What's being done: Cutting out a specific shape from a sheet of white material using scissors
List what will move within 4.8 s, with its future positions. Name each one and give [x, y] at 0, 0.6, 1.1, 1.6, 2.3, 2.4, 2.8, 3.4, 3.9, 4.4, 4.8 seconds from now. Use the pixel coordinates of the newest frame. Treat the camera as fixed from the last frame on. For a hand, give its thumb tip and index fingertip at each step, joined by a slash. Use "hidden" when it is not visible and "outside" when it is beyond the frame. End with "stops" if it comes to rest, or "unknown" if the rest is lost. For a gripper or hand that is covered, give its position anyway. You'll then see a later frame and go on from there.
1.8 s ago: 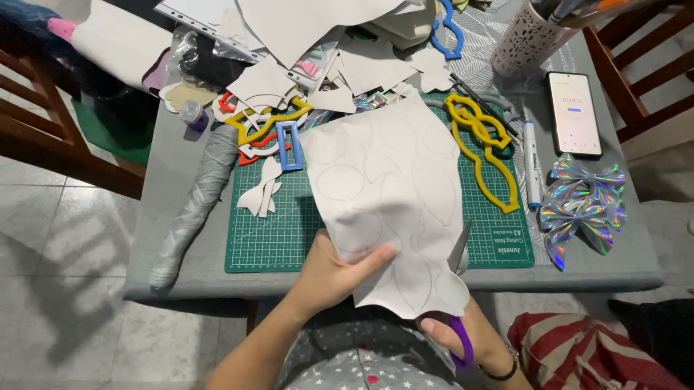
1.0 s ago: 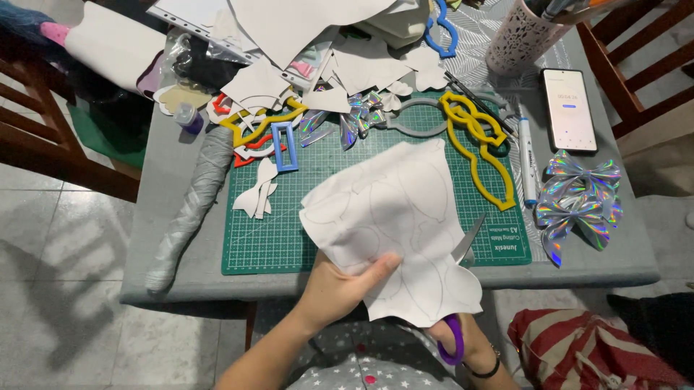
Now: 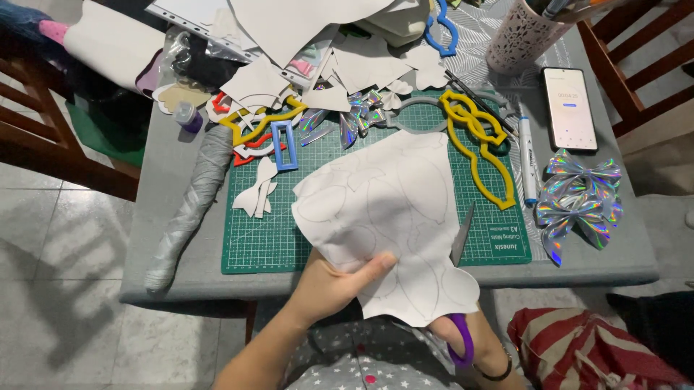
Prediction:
purple-handled scissors: [457, 282] [455, 285] [452, 289] [449, 294] [445, 295] [443, 295] [441, 292] stops
left hand: [401, 255]/[378, 232] [381, 262]/[373, 230] [378, 267]/[373, 224] [375, 265]/[376, 220] [372, 268]/[372, 206] [372, 267]/[372, 204] [370, 265]/[375, 203] [368, 265]/[377, 218] [367, 269]/[361, 249] [367, 268]/[354, 248] [366, 268]/[363, 246]
right hand: outside/[420, 386] [426, 321]/[426, 310] [423, 326]/[428, 324] [429, 331]/[445, 331] [429, 332]/[436, 325] [429, 332]/[443, 323] [426, 329]/[444, 322] [425, 330]/[442, 322] [431, 336]/[442, 324] [431, 339]/[445, 324] [432, 336]/[450, 323]

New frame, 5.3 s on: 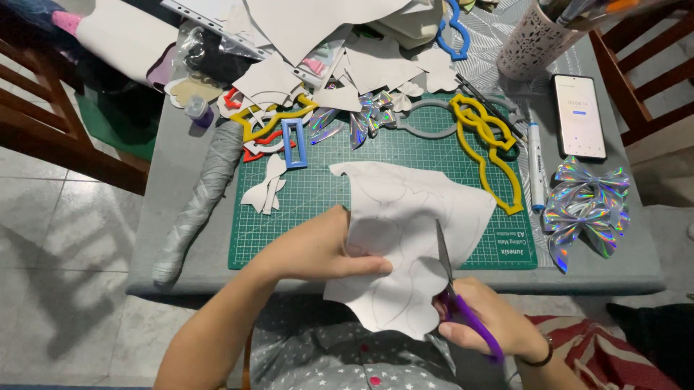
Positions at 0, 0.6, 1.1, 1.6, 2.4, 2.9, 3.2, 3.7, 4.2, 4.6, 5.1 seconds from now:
purple-handled scissors: [450, 288] [450, 285] [451, 290] [450, 286] [444, 270] [442, 271] [443, 270] [447, 268] [403, 261] [407, 285] [409, 275]
left hand: [388, 267]/[392, 221] [394, 268]/[399, 212] [393, 268]/[399, 216] [392, 267]/[399, 222] [385, 218]/[420, 137] [373, 214]/[430, 138] [376, 211]/[433, 134] [315, 134]/[378, 121] [394, 221]/[388, 247] [383, 237]/[374, 256] [379, 245]/[366, 262]
right hand: [440, 330]/[448, 318] [431, 322]/[421, 309] [452, 333]/[407, 288] [438, 323]/[436, 322] [451, 319]/[451, 303] [449, 322]/[454, 305] [443, 320]/[453, 306] [441, 312]/[444, 302] [377, 296]/[389, 291] [409, 330]/[405, 321] [417, 319]/[422, 308]

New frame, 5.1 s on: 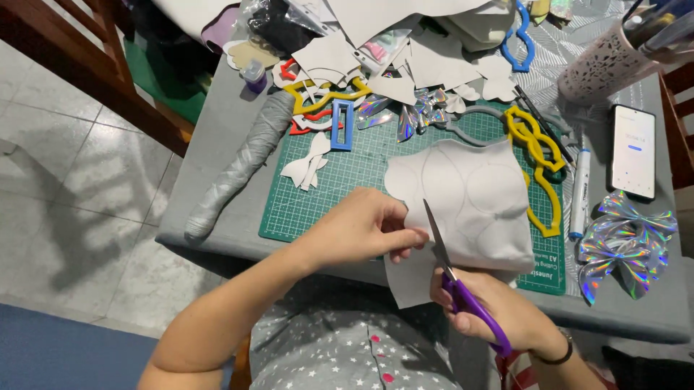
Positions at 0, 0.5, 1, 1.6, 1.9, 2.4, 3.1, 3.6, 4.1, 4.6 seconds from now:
purple-handled scissors: [449, 275] [452, 280] [453, 282] [434, 285] [431, 283] [430, 284] [432, 284] [438, 287] [443, 285] [447, 286]
left hand: [427, 239]/[409, 253] [430, 245]/[401, 258] [428, 251]/[413, 260] [431, 254]/[402, 270] [427, 257]/[384, 267] [427, 256]/[385, 268] [425, 262]/[382, 271] [434, 251]/[391, 269] [434, 251]/[395, 273] [437, 256]/[402, 279]
right hand: [458, 320]/[453, 311] [453, 322]/[457, 311] [449, 325]/[458, 316] [431, 321]/[420, 313] [428, 323]/[405, 311] [429, 316]/[408, 312] [431, 319]/[413, 315] [433, 321]/[418, 312] [436, 319]/[431, 315] [442, 323]/[431, 314]

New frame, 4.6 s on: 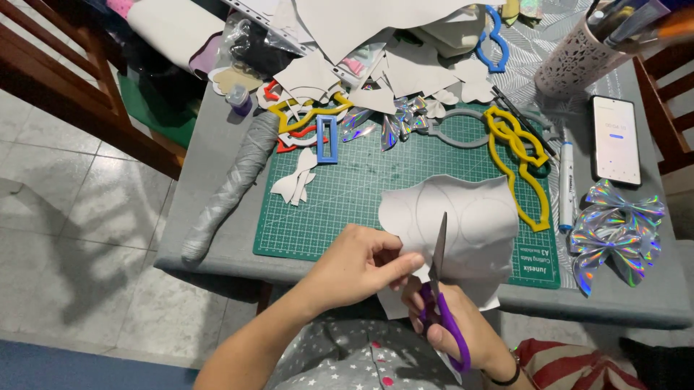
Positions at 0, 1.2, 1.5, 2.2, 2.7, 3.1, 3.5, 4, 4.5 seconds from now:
purple-handled scissors: [435, 289] [440, 285] [444, 287] [450, 288] [454, 283] [455, 281] stops
left hand: [421, 261]/[390, 286] [426, 253]/[409, 278] [426, 254]/[407, 278] [429, 256]/[410, 276] [430, 260]/[411, 280] [433, 262]/[422, 282] [433, 259]/[432, 272] [432, 260]/[415, 282] [425, 249]/[427, 254]
right hand: [429, 327]/[423, 318] [430, 321]/[432, 315] [435, 326]/[442, 319] [444, 331]/[445, 318] [447, 332]/[458, 320] [459, 335]/[465, 315] [460, 335]/[475, 315] [464, 334]/[477, 313] [458, 330]/[468, 315]

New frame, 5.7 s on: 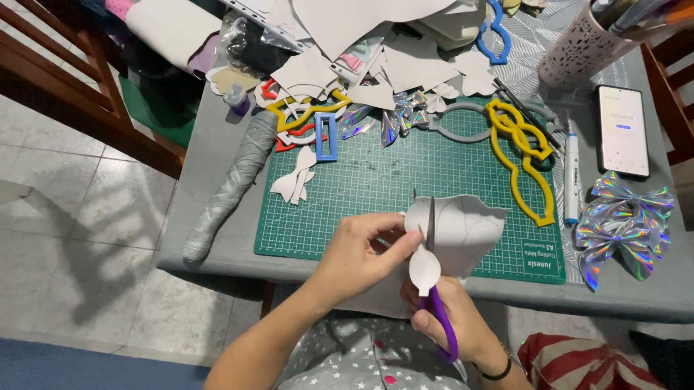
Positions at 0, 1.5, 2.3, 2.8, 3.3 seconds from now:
left hand: [419, 237]/[415, 245] [422, 237]/[412, 251] stops
right hand: [414, 312]/[418, 312] [417, 312]/[402, 306] [425, 305]/[398, 309] [420, 305]/[400, 309] [422, 305]/[406, 309]

